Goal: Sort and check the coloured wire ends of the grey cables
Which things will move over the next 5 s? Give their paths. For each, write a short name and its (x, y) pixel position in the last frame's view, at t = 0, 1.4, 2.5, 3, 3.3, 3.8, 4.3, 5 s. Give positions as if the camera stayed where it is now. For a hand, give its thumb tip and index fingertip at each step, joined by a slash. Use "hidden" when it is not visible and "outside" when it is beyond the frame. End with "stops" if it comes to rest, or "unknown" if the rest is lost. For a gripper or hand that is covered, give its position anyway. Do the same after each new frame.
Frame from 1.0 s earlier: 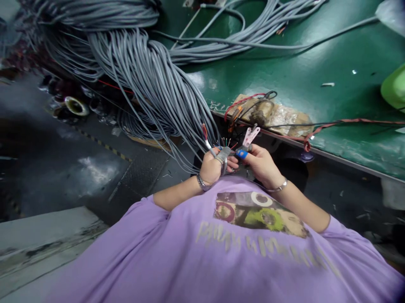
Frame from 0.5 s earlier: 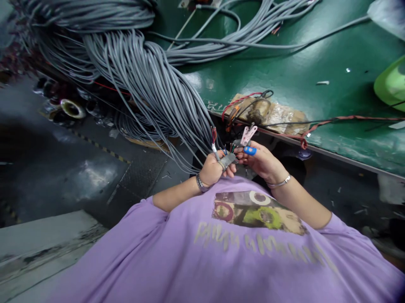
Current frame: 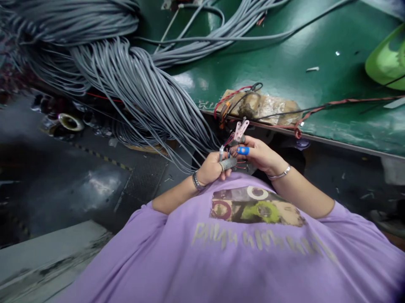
grey cable ends with coloured wires: (228, 159) (228, 148) stops
left hand: (242, 160)/(231, 168) (240, 149)/(235, 157) (239, 147)/(233, 155) (239, 147)/(234, 156) (238, 145)/(233, 156) (237, 149)/(234, 158) (236, 146)/(232, 156) (238, 146)/(233, 156)
right hand: (236, 152)/(233, 145) (247, 116)/(235, 126) (251, 114)/(232, 128) (248, 111)/(236, 125) (247, 112)/(237, 124) (253, 113)/(235, 128) (251, 115)/(235, 131) (249, 113)/(234, 126)

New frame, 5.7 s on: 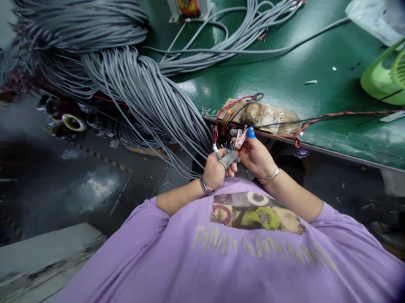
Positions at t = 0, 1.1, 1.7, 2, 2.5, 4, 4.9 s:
grey cable ends with coloured wires: (225, 154) (224, 153) (229, 152) (229, 153) (221, 151) (200, 147) (237, 160)
left hand: (236, 151)/(233, 160) (236, 151)/(231, 157) (241, 155)/(228, 162) (241, 156)/(228, 163) (231, 148)/(224, 149) (210, 141)/(222, 142) (243, 168)/(235, 166)
right hand: (250, 122)/(235, 134) (250, 126)/(240, 138) (252, 120)/(235, 133) (254, 121)/(237, 134) (249, 123)/(236, 134) (258, 139)/(253, 142) (244, 154)/(245, 152)

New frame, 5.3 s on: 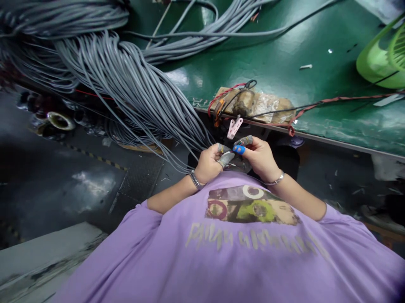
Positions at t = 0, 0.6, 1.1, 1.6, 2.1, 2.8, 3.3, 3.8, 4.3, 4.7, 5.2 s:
left hand: (237, 158)/(228, 155) (228, 149)/(223, 157) (232, 151)/(222, 156) (232, 152)/(221, 154) (235, 155)/(224, 154) (234, 152)/(230, 158) (228, 149)/(223, 155) (228, 152)/(222, 156) (229, 147)/(228, 151) (230, 147)/(226, 152) (231, 151)/(226, 156)
right hand: (233, 150)/(237, 148) (230, 150)/(234, 150) (226, 154)/(229, 147) (236, 142)/(242, 144) (225, 153)/(232, 150) (229, 148)/(234, 147) (228, 149)/(233, 150) (249, 122)/(240, 135) (244, 110)/(227, 126) (243, 108)/(228, 122) (246, 109)/(231, 125)

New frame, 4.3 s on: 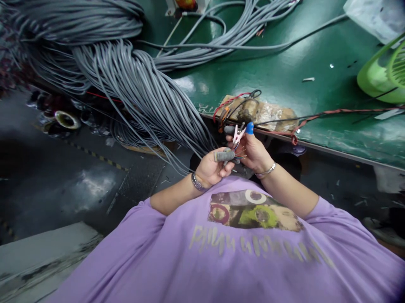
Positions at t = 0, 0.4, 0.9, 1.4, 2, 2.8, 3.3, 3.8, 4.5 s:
right hand: (248, 118)/(231, 133) (248, 116)/(232, 128) (250, 117)/(235, 131) (251, 119)/(241, 137) (252, 115)/(234, 132) (247, 118)/(236, 131) (254, 118)/(235, 131) stops

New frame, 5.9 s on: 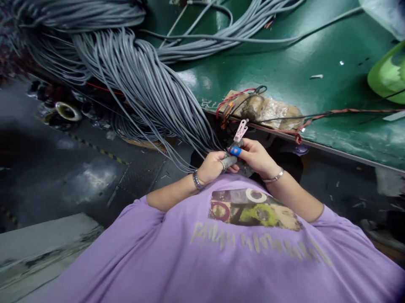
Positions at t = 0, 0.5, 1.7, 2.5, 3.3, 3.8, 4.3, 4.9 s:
grey cable ends with coloured wires: (230, 156) (227, 151) (225, 150) (221, 148) (235, 149) (236, 149) (234, 150) (235, 146)
left hand: (242, 158)/(235, 164) (234, 151)/(230, 157) (232, 148)/(227, 153) (226, 143)/(223, 150) (242, 149)/(234, 156) (243, 148)/(234, 156) (241, 148)/(233, 157) (242, 143)/(236, 153)
right hand: (230, 150)/(234, 151) (239, 140)/(240, 147) (232, 148)/(236, 149) (228, 157)/(235, 155) (252, 120)/(240, 136) (256, 112)/(235, 129) (245, 120)/(238, 133) (256, 114)/(233, 130)

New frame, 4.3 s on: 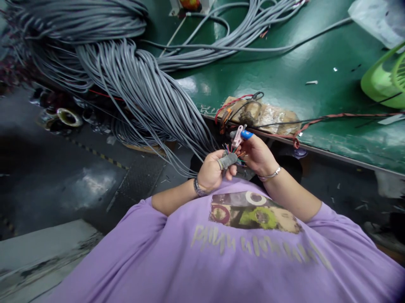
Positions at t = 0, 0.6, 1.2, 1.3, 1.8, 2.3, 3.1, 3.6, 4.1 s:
left hand: (239, 154)/(232, 162) (241, 149)/(235, 157) (241, 152)/(235, 160) (241, 153)/(234, 161) (238, 151)/(232, 159) (239, 151)/(232, 160) (234, 147)/(229, 155) stops
right hand: (243, 125)/(236, 138) (254, 120)/(232, 135) (253, 118)/(234, 133) (255, 117)/(235, 133) (250, 121)/(236, 135) (252, 120)/(235, 132) (250, 122)/(237, 135) (250, 118)/(230, 131) (249, 119)/(233, 132)

